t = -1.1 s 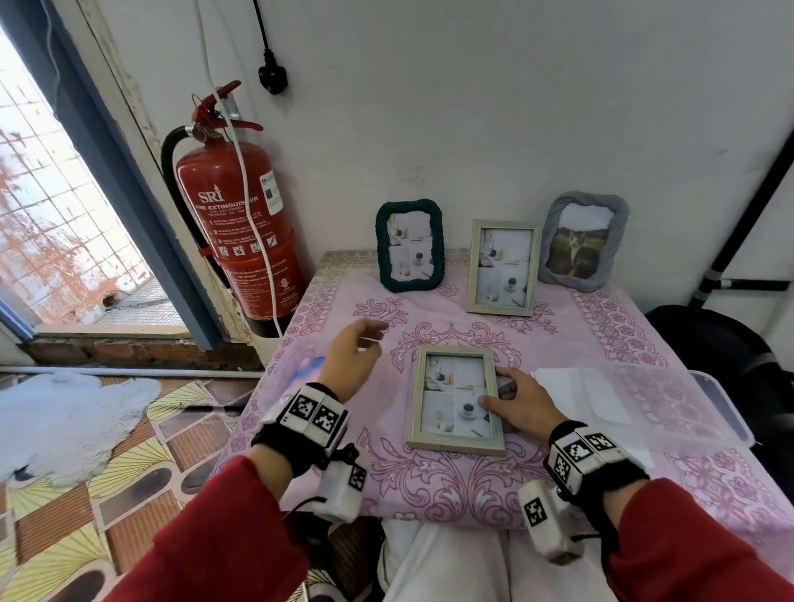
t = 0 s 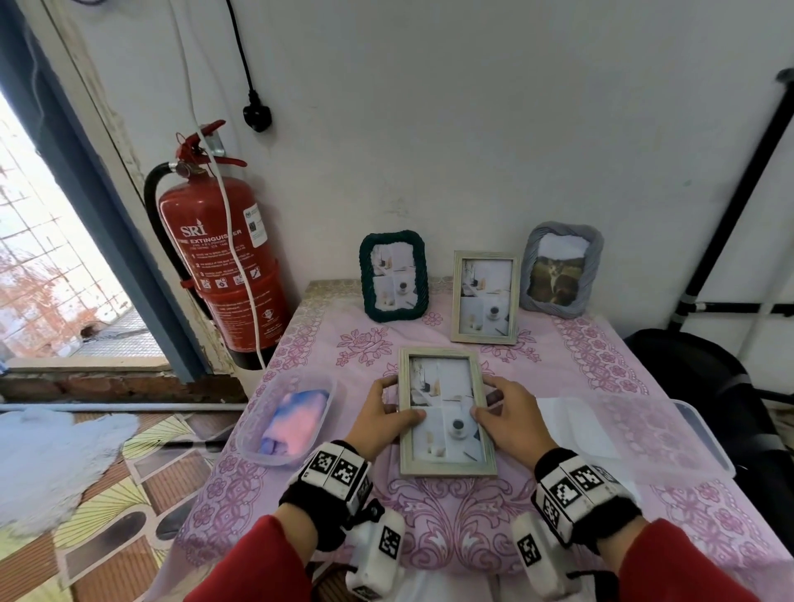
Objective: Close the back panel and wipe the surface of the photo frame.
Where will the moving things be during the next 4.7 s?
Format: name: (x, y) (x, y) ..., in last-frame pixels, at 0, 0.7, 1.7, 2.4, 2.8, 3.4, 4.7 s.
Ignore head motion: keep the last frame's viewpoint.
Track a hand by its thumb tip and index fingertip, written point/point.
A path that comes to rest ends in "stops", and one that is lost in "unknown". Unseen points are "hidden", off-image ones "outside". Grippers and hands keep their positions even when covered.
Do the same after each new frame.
pale green wooden photo frame: (444, 411) (406, 335) (325, 308) (328, 321) (330, 320) (326, 315) (327, 313)
left hand: (421, 412)/(404, 379) (369, 304)/(367, 292) (298, 293)/(294, 276) (303, 313)/(298, 290) (302, 312)/(294, 300) (286, 287)/(272, 282) (471, 384)/(481, 377)
right hand: (473, 409)/(475, 378) (434, 332)/(444, 297) (350, 301)/(354, 271) (351, 309)/(351, 280) (353, 311)/(353, 281) (367, 307)/(369, 279) (571, 372)/(559, 365)

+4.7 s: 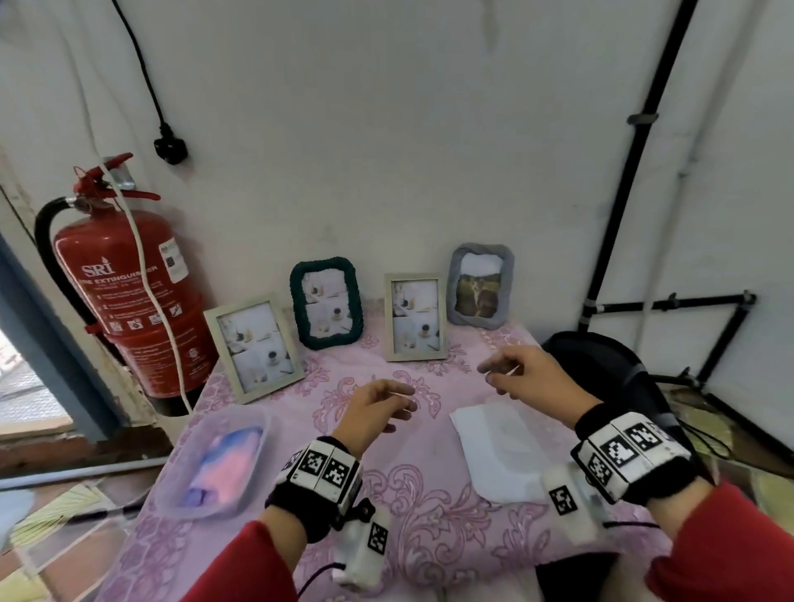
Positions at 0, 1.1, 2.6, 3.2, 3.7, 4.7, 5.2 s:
stack of white paper sheets: (500, 451) (505, 447) (482, 447) (434, 366) (525, 360) (549, 411) (543, 410)
left hand: (405, 401)/(414, 392) (471, 445)/(474, 436) (449, 444)/(443, 421) (405, 368)/(397, 343) (487, 365)/(483, 336) (505, 420)/(508, 393) (510, 432)/(508, 388)
right hand: (491, 378)/(481, 373) (530, 472)/(519, 440) (535, 437)/(525, 437) (515, 371)/(509, 356) (549, 365)/(549, 338) (585, 419)/(571, 391) (571, 422)/(566, 385)

